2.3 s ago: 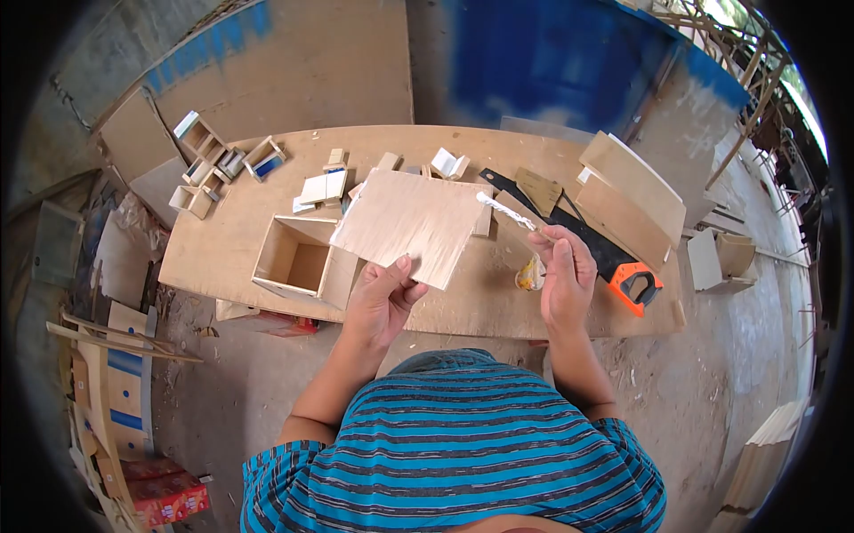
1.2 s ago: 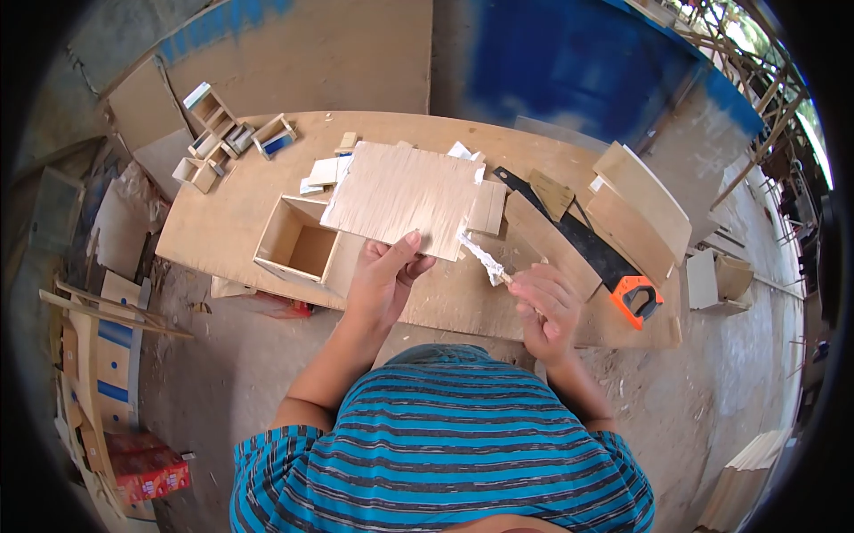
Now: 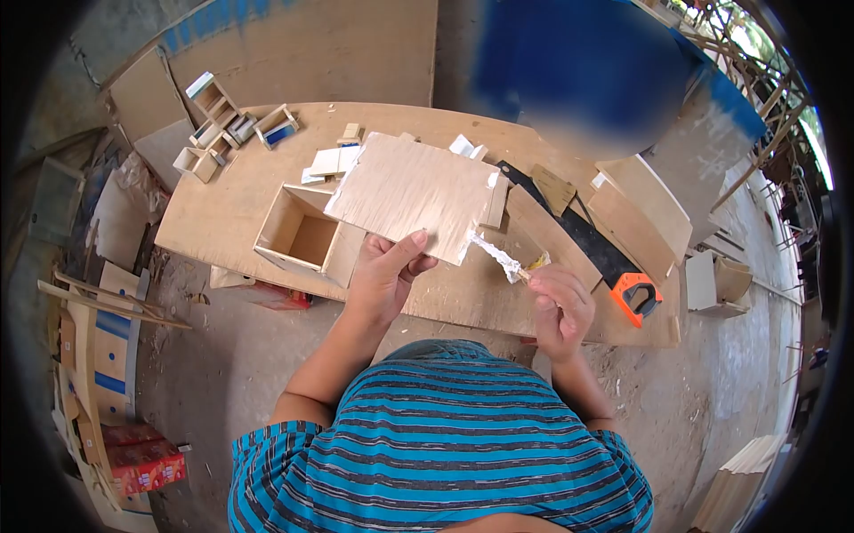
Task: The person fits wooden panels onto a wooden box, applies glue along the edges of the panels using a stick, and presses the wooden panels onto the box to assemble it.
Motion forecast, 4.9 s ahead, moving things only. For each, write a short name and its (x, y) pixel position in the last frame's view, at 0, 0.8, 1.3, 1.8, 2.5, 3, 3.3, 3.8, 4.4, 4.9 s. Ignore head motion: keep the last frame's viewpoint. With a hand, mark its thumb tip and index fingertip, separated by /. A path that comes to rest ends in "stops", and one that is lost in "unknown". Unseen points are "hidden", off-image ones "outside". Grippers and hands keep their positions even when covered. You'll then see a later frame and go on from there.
thin plywood panel: (412, 196) (428, 203) (425, 200) (425, 201) (427, 213) (430, 222) (431, 221) (440, 224) (432, 216) (433, 217)
glue-coated stick: (502, 257) (471, 254) (488, 272) (520, 270) (520, 265) (543, 249) (548, 240) (543, 237) (549, 241) (525, 256)
left hand: (417, 231)/(423, 221) (427, 234)/(421, 244) (418, 231)/(424, 231) (416, 234)/(426, 224) (420, 249)/(427, 239) (424, 260)/(431, 243) (427, 263)/(434, 246) (430, 262)/(439, 247) (428, 258)/(434, 242) (430, 257)/(433, 241)
right hand: (536, 294)/(534, 283) (496, 291)/(495, 277) (513, 307)/(508, 291) (543, 301)/(542, 289) (553, 297)/(551, 286) (574, 285)/(574, 275) (577, 276)/(578, 263) (568, 275)/(567, 262) (576, 275)/(577, 260) (555, 292)/(552, 275)

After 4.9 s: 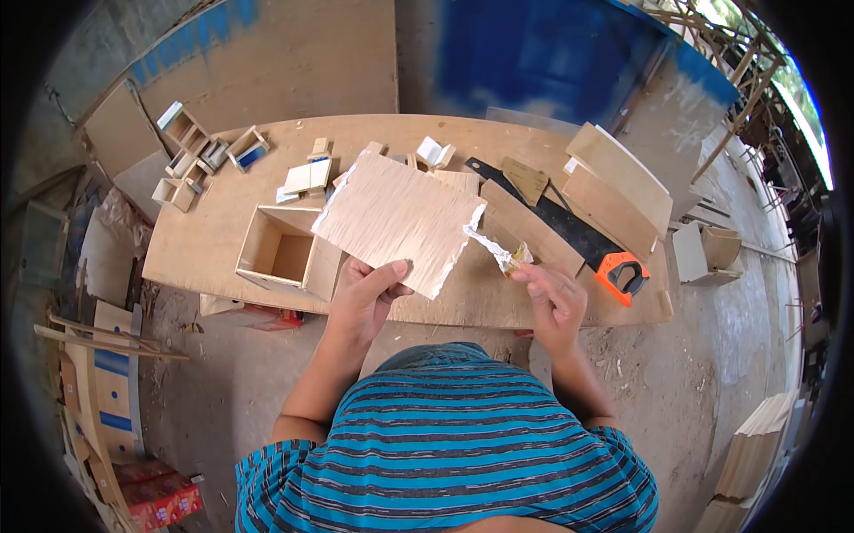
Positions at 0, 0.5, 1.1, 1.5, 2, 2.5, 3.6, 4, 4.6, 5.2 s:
thin plywood panel: (399, 221) (390, 218) (397, 222) (413, 226) (441, 236) (488, 238) (479, 232) (473, 230) (463, 212) (459, 216)
glue-coated stick: (495, 249) (481, 275) (547, 255) (537, 267) (536, 262) hidden hidden (539, 255) (531, 255) (521, 256)
left hand: (400, 261)/(402, 245) (394, 257)/(397, 243) (405, 260)/(404, 248) (416, 260)/(417, 249) (441, 265)/(443, 256) (486, 257)/(487, 250) (476, 252)/(478, 246) (472, 251)/(472, 242) (467, 236)/(465, 236) (462, 234)/(460, 233)
right hand: (530, 281)/(525, 264) (522, 301)/(517, 286) (579, 274)/(573, 266) (554, 270)/(552, 266) (553, 253)/(551, 256) (539, 260)/(539, 261) (540, 249)/(540, 252) (548, 247)/(550, 253) (569, 260)/(562, 253) (563, 278)/(554, 265)

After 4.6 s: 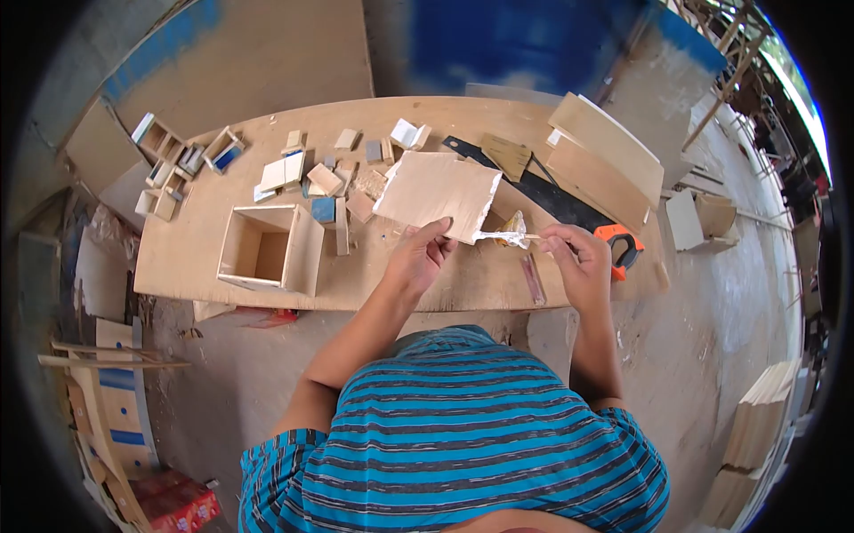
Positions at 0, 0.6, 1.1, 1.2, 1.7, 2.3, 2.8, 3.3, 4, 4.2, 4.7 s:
thin plywood panel: (438, 195) (435, 198) (437, 198) (439, 199) (439, 199) (421, 203) (426, 211) (447, 239) (391, 192) (400, 218) (363, 206)
glue-coated stick: (511, 236) (500, 238) (512, 230) (518, 224) (513, 229) (551, 222) (520, 232) stops
left hand: (443, 220)/(442, 220) (437, 218)/(436, 217) (438, 218)/(435, 219) (438, 220)/(436, 220) (437, 219)/(436, 218) (425, 227)/(424, 222) (420, 237)/(422, 222) (405, 260)/(433, 234) (339, 253)/(383, 262) (359, 258)/(380, 260) (355, 262)/(368, 266)
right hand: (552, 239)/(545, 232) (546, 259)/(536, 246) (550, 257)/(541, 243) (554, 254)/(545, 241) (548, 254)/(541, 243) (578, 238)/(571, 225) (535, 232)/(527, 222) (499, 203)/(487, 182) (436, 163)/(433, 161) (439, 183)/(435, 180) (399, 270)/(396, 165)

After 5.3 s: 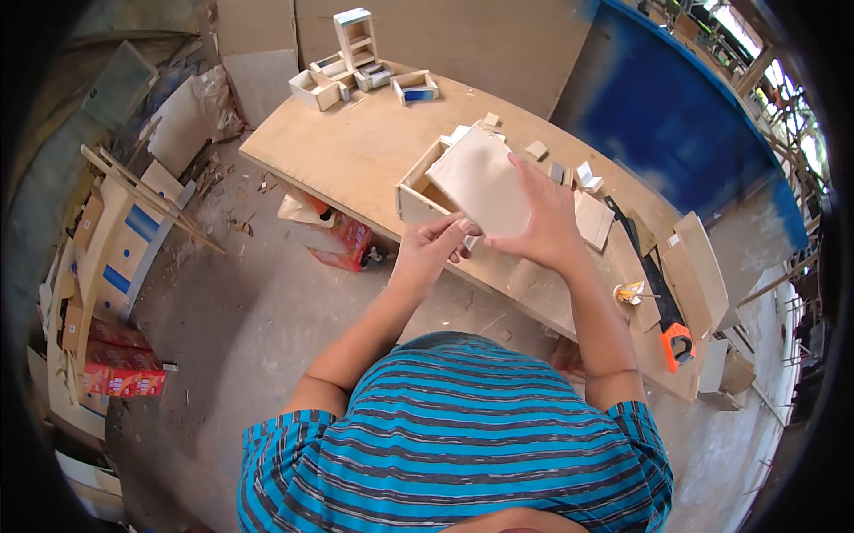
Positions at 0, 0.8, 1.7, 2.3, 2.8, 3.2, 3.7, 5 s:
thin plywood panel: (483, 180) (457, 176) (454, 177) stops
left hand: (463, 222)/(472, 224) (323, 243)/(331, 237) (336, 234)/(343, 228) (350, 230)/(358, 225) (383, 184)/(384, 169) (407, 173)/(407, 163) (412, 170)/(412, 160) (392, 179)/(392, 166)
right hand: (497, 243)/(515, 156) (458, 213)/(469, 145) (458, 218)/(467, 148) (461, 202)/(483, 138) (505, 206)/(521, 183) (503, 203)/(509, 173) (499, 207)/(509, 170) (486, 181)/(497, 138)

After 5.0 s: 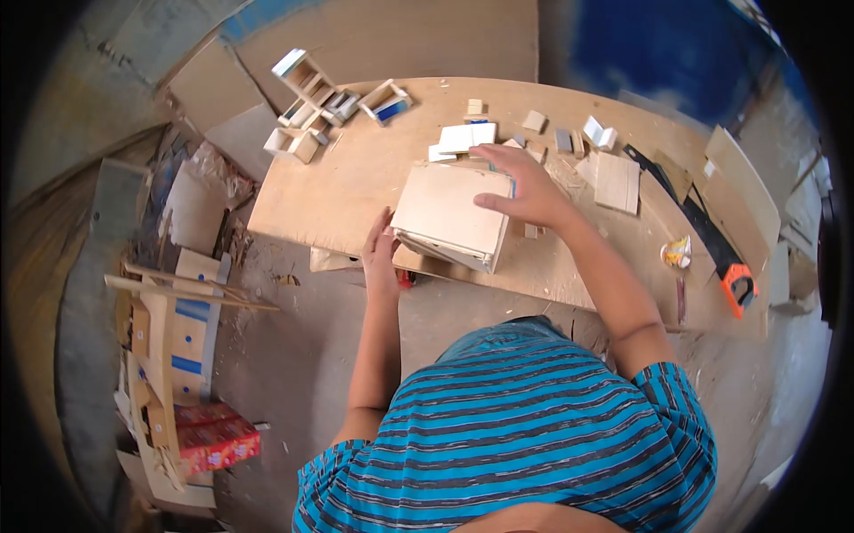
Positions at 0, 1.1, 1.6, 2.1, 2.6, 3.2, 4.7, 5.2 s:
left hand: (388, 228)/(385, 210) (399, 249)/(393, 225) (397, 248)/(393, 226) (399, 247)/(396, 227) (396, 246)/(380, 217) (402, 244)/(400, 217) (408, 201)/(409, 178) (408, 202)/(409, 178)
right hand: (480, 204)/(476, 148) (446, 243)/(425, 175) (445, 243)/(420, 177) (450, 244)/(425, 178) (449, 251)/(430, 180) (450, 227)/(439, 167) (478, 175)/(490, 150) (479, 177)/(495, 146)

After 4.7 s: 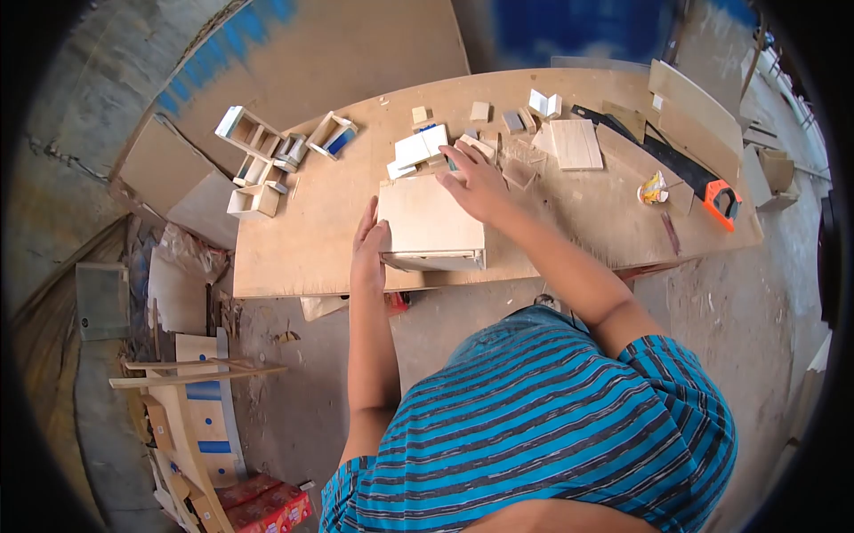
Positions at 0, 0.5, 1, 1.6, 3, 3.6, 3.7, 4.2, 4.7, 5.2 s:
left hand: (383, 223)/(377, 201) (383, 223)/(377, 201) (380, 251)/(373, 221) (394, 258)/(393, 236) (394, 259)/(393, 236) (394, 259)/(394, 237) (394, 258)/(394, 237) (369, 239)/(369, 216) (385, 224)/(381, 207) (380, 223)/(389, 215)
right hand: (443, 177)/(447, 150) (444, 179)/(451, 145) (473, 276)/(443, 229) (477, 263)/(444, 230) (485, 276)/(480, 209) (487, 271)/(488, 213) (487, 271)/(489, 213) (490, 222)/(498, 195) (465, 212)/(489, 183) (467, 211)/(484, 190)

